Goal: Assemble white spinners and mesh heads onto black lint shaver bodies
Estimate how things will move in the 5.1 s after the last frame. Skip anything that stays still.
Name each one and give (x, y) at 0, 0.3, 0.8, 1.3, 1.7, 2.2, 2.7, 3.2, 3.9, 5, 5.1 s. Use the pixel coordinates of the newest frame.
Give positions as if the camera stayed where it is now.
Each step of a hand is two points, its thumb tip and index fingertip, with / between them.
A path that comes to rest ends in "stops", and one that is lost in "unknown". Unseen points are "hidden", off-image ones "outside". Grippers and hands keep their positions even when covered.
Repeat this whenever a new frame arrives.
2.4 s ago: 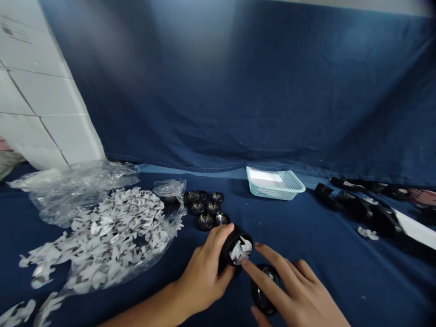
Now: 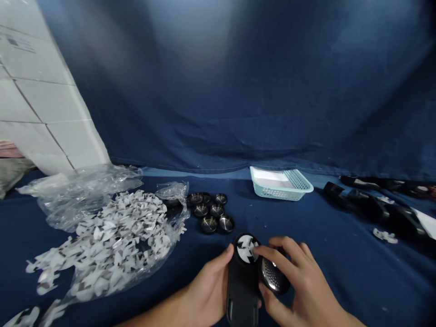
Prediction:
black lint shaver body: (243, 284) (242, 283) (245, 284) (248, 289) (249, 290) (249, 289) (249, 292) (250, 291) (250, 294) (239, 278) (239, 276)
round metal mesh head: (274, 273) (274, 270) (271, 263) (263, 258) (263, 258) (263, 258) (264, 259) (265, 260) (267, 262) (267, 270) (267, 271)
left hand: (234, 244)/(257, 256) (233, 243)/(257, 256) (237, 249)/(252, 248) (241, 253)/(251, 240) (243, 257)/(253, 243) (244, 258)/(253, 243) (245, 259)/(253, 242) (246, 260)/(255, 244) (248, 258)/(256, 247) (243, 252)/(253, 262) (244, 248)/(254, 254)
right hand: (272, 282)/(256, 250) (271, 279)/(256, 248) (270, 272)/(266, 240) (263, 272)/(257, 239) (259, 271)/(252, 238) (260, 272)/(253, 240) (262, 272)/(251, 243) (271, 278)/(252, 241) (281, 272)/(250, 251) unknown

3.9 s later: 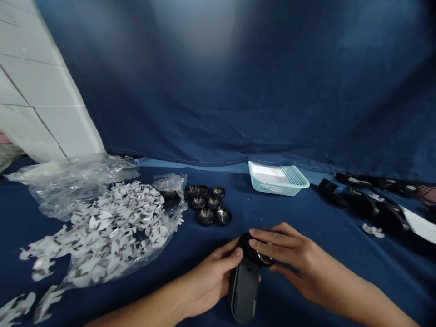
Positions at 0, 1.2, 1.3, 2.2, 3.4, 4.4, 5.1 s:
black lint shaver body: (245, 282) (235, 267) (235, 265) (241, 260) (242, 263) (243, 265) (245, 267)
round metal mesh head: (262, 253) (262, 260) (262, 261) (259, 244) (260, 246) (261, 249) (263, 250)
left hand: (244, 248)/(251, 238) (239, 243)/(248, 252) (240, 240)/(250, 245) (239, 260)/(237, 238) (242, 266)/(239, 239) (242, 257)/(240, 240) (245, 262)/(245, 241)

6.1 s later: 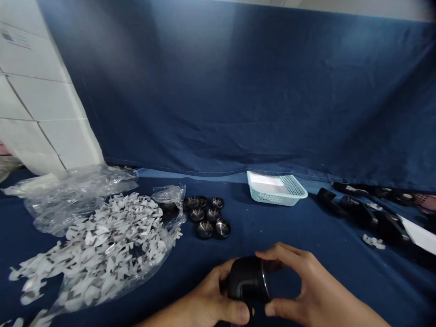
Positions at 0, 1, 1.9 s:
round metal mesh head: (264, 279) (258, 267) (241, 265)
left hand: (254, 322)/(264, 270) (243, 298)/(238, 248) (244, 295)/(242, 255)
right hand: (272, 307)/(257, 258) (257, 293)/(253, 256) (250, 288)/(239, 260)

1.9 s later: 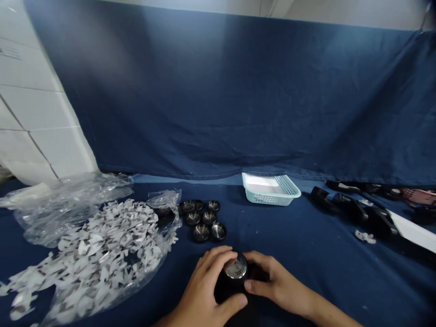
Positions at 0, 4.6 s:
black lint shaver body: (234, 292) (267, 308)
round metal mesh head: (236, 267) (238, 295)
left hand: (240, 297)/(237, 257) outside/(241, 270)
right hand: (244, 290)/(234, 262) (255, 271)/(227, 301)

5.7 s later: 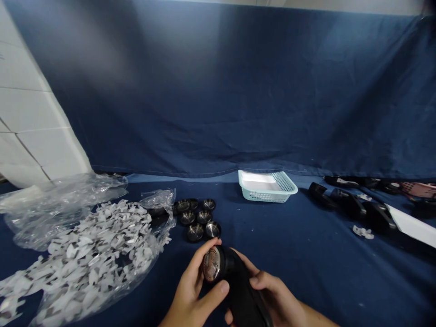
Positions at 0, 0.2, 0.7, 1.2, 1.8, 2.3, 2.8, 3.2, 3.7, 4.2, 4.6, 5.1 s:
black lint shaver body: (243, 292) (242, 296) (237, 295) (234, 296) (235, 299) (237, 298) (236, 297) (240, 294) (256, 314) (259, 326) (260, 322) (243, 276)
round metal mesh head: (213, 263) (214, 268) (211, 272) (212, 278) (211, 282) (211, 281) (212, 274) (211, 264) (220, 297) (221, 314) (221, 314) (224, 246)
left hand: (222, 280)/(217, 242) (221, 281)/(219, 244) (223, 285)/(221, 252) (223, 292)/(224, 259) (225, 300)/(225, 261) (226, 299)/(221, 260) (223, 279)/(218, 252) (222, 269)/(216, 244) outside/(235, 275) outside/(243, 297) outside/(242, 285) (219, 260)/(218, 238)
right hand: (252, 282)/(226, 253) (252, 294)/(228, 254) (250, 307)/(231, 261) outside/(235, 266) outside/(238, 268) (243, 283)/(230, 262) (241, 282)/(225, 257) (247, 274)/(224, 261) (247, 277)/(230, 289) (239, 286)/(231, 313) (242, 280)/(230, 300) (249, 263)/(244, 238)

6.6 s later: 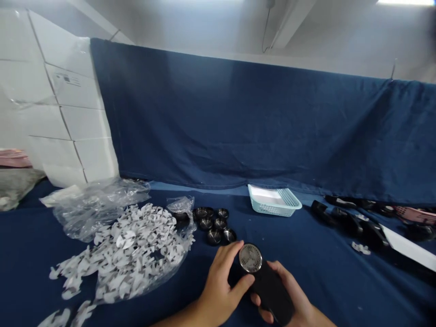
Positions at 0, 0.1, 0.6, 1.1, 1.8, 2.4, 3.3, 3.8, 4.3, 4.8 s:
black lint shaver body: (268, 287) (268, 287) (259, 275) (265, 278) (266, 285) (264, 284) (262, 283) (265, 282) (264, 283) (265, 280)
round metal mesh head: (250, 258) (250, 259) (246, 254) (249, 247) (244, 254) (243, 252) (241, 250) (246, 248) stops
left hand: (249, 276)/(244, 243) (248, 276)/(244, 243) (244, 273)/(240, 241) (242, 269)/(248, 251) (244, 267)/(240, 255) (245, 264)/(238, 245) (243, 262)/(236, 246) (245, 263)/(247, 249) (242, 262)/(246, 249) (242, 262)/(248, 244)
right hand: (263, 260)/(252, 278) (264, 260)/(252, 281) (260, 258)/(251, 277) (263, 259)/(247, 270) (264, 262)/(248, 276) (263, 261)/(247, 271) (263, 261)/(246, 269) (264, 255)/(247, 268) (261, 253)/(247, 271) (261, 253)/(245, 278)

